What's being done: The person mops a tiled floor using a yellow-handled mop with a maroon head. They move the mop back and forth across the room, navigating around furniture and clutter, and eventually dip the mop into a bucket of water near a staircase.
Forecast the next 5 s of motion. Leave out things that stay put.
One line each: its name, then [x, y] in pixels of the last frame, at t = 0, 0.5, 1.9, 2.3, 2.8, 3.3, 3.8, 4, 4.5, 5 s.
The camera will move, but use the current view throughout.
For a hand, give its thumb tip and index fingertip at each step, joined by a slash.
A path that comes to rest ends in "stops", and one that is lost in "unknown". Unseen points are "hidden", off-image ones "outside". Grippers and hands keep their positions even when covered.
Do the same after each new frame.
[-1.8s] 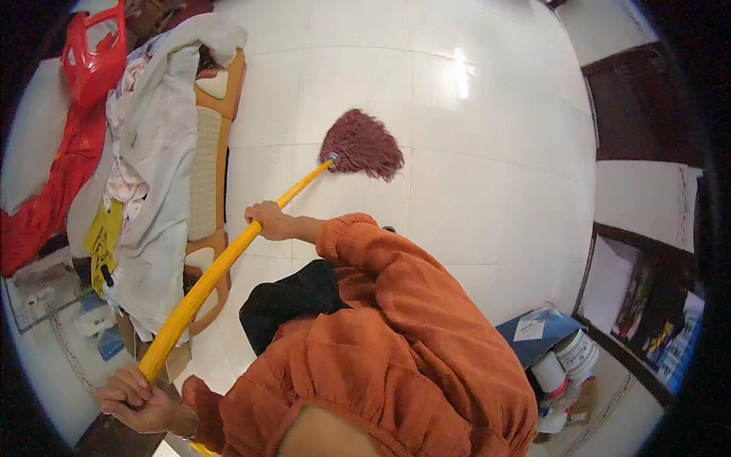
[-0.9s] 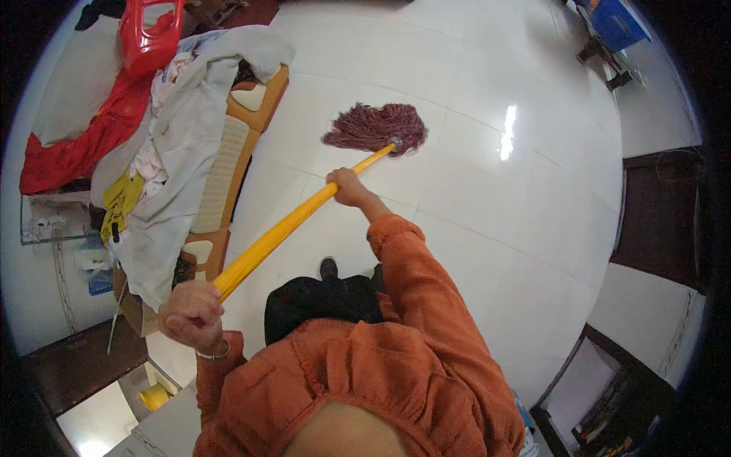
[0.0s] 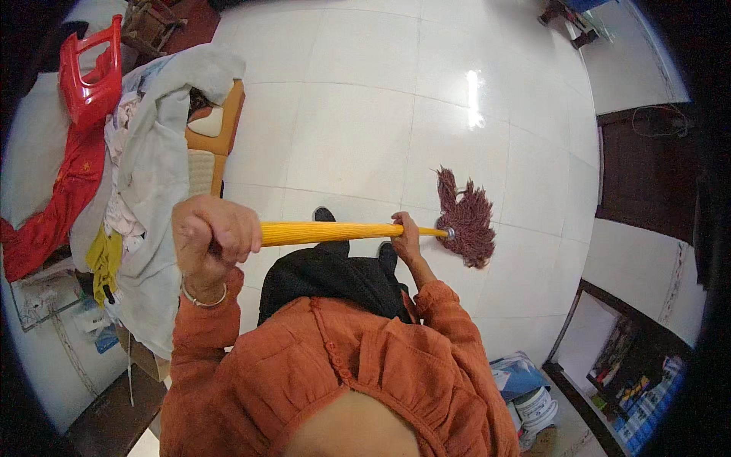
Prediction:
yellow-handled mop with maroon head: [388, 231] [242, 179] [212, 90] [208, 148] [207, 168] [218, 73] [213, 29] [209, 27] [202, 14] outside
left hand: [181, 224]/[220, 248] [53, 318]/[71, 320] [216, 161]/[192, 152] [206, 263]/[188, 255] [165, 332]/[168, 336] [148, 120]/[144, 129] [224, 20]/[211, 24] [224, 16]/[212, 19] outside outside
right hand: [390, 225]/[393, 217] [250, 216]/[247, 208] [239, 136]/[236, 132] [244, 191]/[238, 188] [241, 220]/[237, 214] [244, 124]/[242, 122] [238, 70]/[234, 66] [234, 66]/[229, 61] [220, 50]/[220, 49] [198, 35]/[196, 33]

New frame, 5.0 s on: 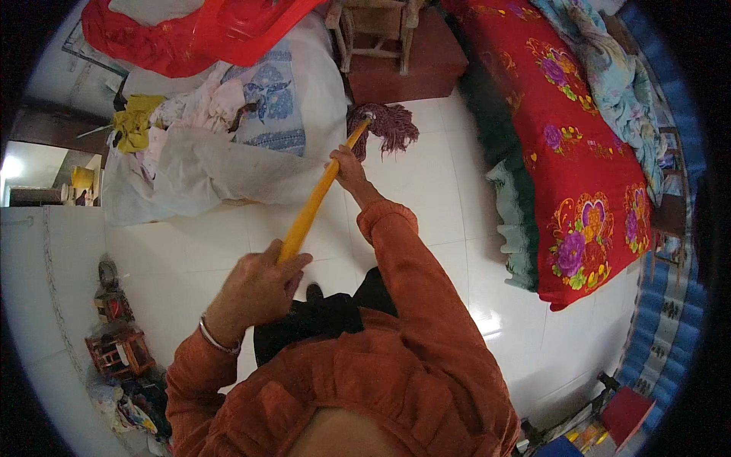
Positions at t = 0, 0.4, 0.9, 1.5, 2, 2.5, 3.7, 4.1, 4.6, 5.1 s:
yellow-handled mop with maroon head: [348, 145] [373, 129] [424, 117] [463, 167] [453, 242] [423, 278] [383, 146] [376, 176] [451, 214] [498, 294]
left hand: [294, 278]/[303, 261] [313, 247]/[327, 235] [384, 213]/[395, 205] [415, 217]/[429, 212] [364, 264]/[390, 265] [345, 241]/[368, 225] [299, 183]/[316, 167] [271, 233]/[268, 217] [241, 203]/[255, 193] [539, 218]/[542, 223]
right hand: [327, 165]/[332, 158] [347, 158]/[347, 153] [399, 146]/[397, 138] [451, 165]/[453, 162] [451, 235]/[454, 233] [421, 269]/[424, 268] [355, 149]/[360, 138] [317, 194]/[325, 182] [377, 217]/[381, 202] [461, 273]/[466, 273]

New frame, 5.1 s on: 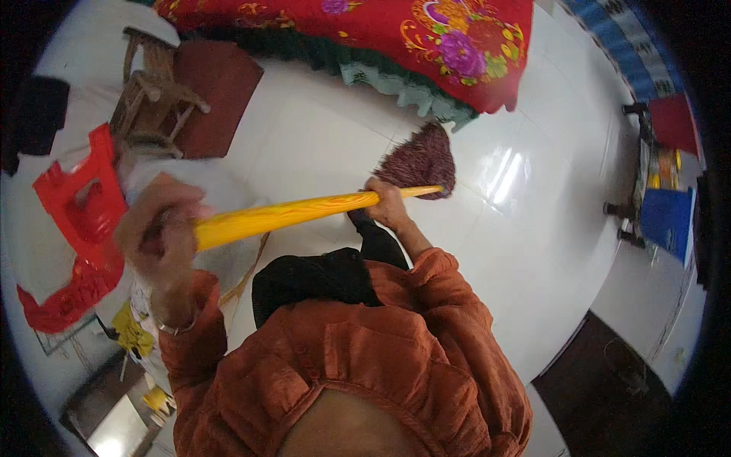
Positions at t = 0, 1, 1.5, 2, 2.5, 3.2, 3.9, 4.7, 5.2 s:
yellow-handled mop with maroon head: [368, 199] [317, 276] [226, 314] [280, 375] [398, 408] [429, 411] [360, 369] [431, 285] [523, 284]
left hand: [177, 206]/[193, 195] [188, 360]/[197, 372] [168, 431]/[176, 433] outside outside [433, 452]/[436, 448] outside outside/[357, 448] [505, 403]/[505, 388]
right hand: [362, 196]/[367, 191] [345, 242]/[345, 238] [243, 264]/[240, 259] [271, 327]/[272, 320] [378, 355]/[380, 352] [421, 373]/[422, 374] [321, 317]/[321, 315] [374, 255]/[373, 251] [485, 239]/[484, 237]

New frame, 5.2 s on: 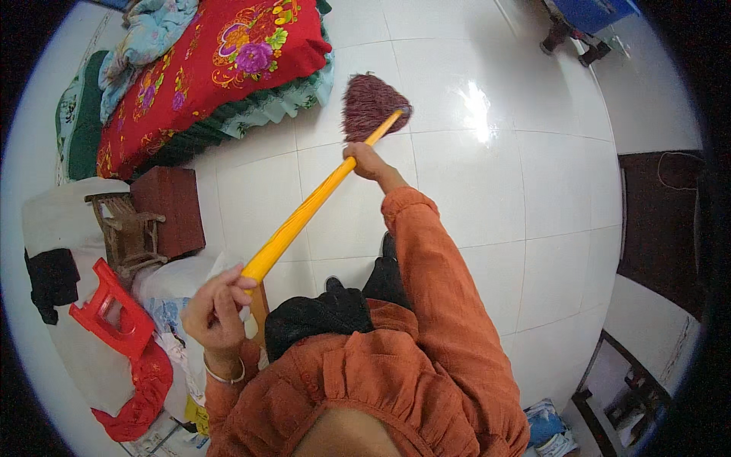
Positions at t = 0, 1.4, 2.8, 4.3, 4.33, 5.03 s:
yellow-handled mop with maroon head: [349, 163] [312, 205] [444, 31] [336, 44] [329, 44] outside
left hand: [218, 286]/[232, 271] [76, 227]/[100, 224] outside [101, 42]/[118, 49] [97, 47]/[114, 55] outside
right hand: [350, 162]/[347, 161] [321, 215]/[321, 206] [418, 64]/[415, 61] [313, 108]/[306, 106] [309, 107]/[301, 106] [337, 15]/[331, 10]

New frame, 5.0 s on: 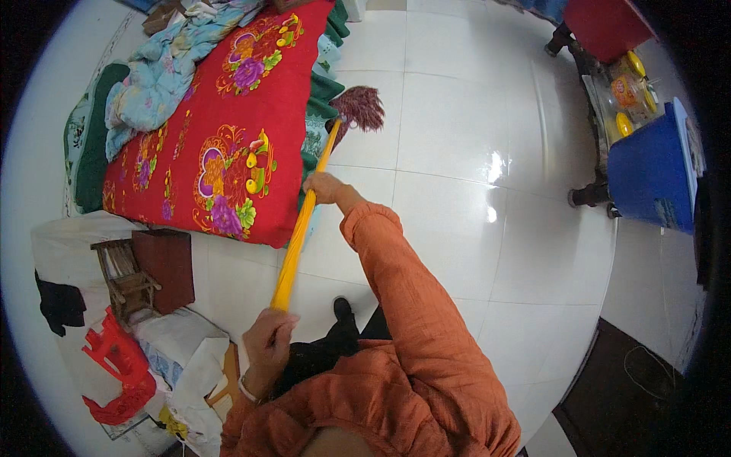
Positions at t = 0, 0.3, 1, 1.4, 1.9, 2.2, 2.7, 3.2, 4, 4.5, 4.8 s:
yellow-handled mop with maroon head: [319, 171] [339, 160] [412, 270] [395, 344] [296, 312] [281, 244] [330, 99] [401, 52] [445, 182] [391, 209] [385, 174]
left hand: [286, 319]/[291, 319] [290, 262]/[298, 260] [262, 244]/[285, 257] [303, 391]/[313, 382] [112, 392]/[139, 382] [103, 367]/[122, 354] [273, 187]/[286, 195] [328, 49]/[336, 68] [360, 56]/[367, 81] [227, 72]/[251, 106] [112, 113]/[142, 129]
right hand: [312, 201]/[307, 192] [333, 164]/[332, 161] [408, 246]/[419, 248] [400, 307]/[404, 305] [308, 280]/[310, 276] [273, 259]/[272, 252] [319, 149]/[315, 144] [369, 92]/[366, 89] [438, 200]/[438, 197] [383, 220]/[384, 215] [341, 191]/[342, 187]

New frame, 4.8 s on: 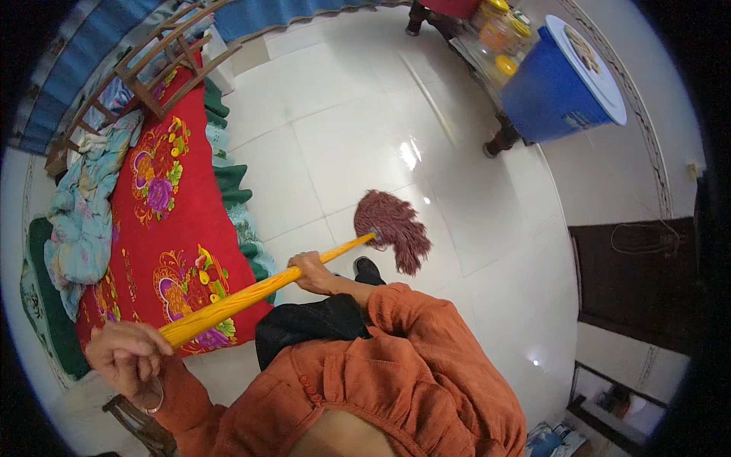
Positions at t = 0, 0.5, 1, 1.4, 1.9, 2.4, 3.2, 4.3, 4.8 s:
yellow-handled mop with maroon head: [322, 258] [262, 168] [291, 85] [355, 47] [405, 75] [391, 160] [371, 115] [466, 83] [487, 180]
left hand: [120, 353]/[147, 347] [155, 286]/[174, 283] [305, 88]/[308, 100] [337, 54]/[343, 59] [369, 42]/[375, 49] [315, 73]/[318, 89] [238, 179]/[236, 175] [460, 58]/[466, 67] [475, 135]/[475, 154]
right hand: [292, 275]/[290, 270] [256, 231]/[250, 227] [275, 140]/[266, 139] [334, 87]/[332, 87] [394, 102]/[393, 100] [377, 184]/[376, 182] [343, 146]/[336, 145] [434, 103]/[438, 101] [454, 188]/[454, 187]

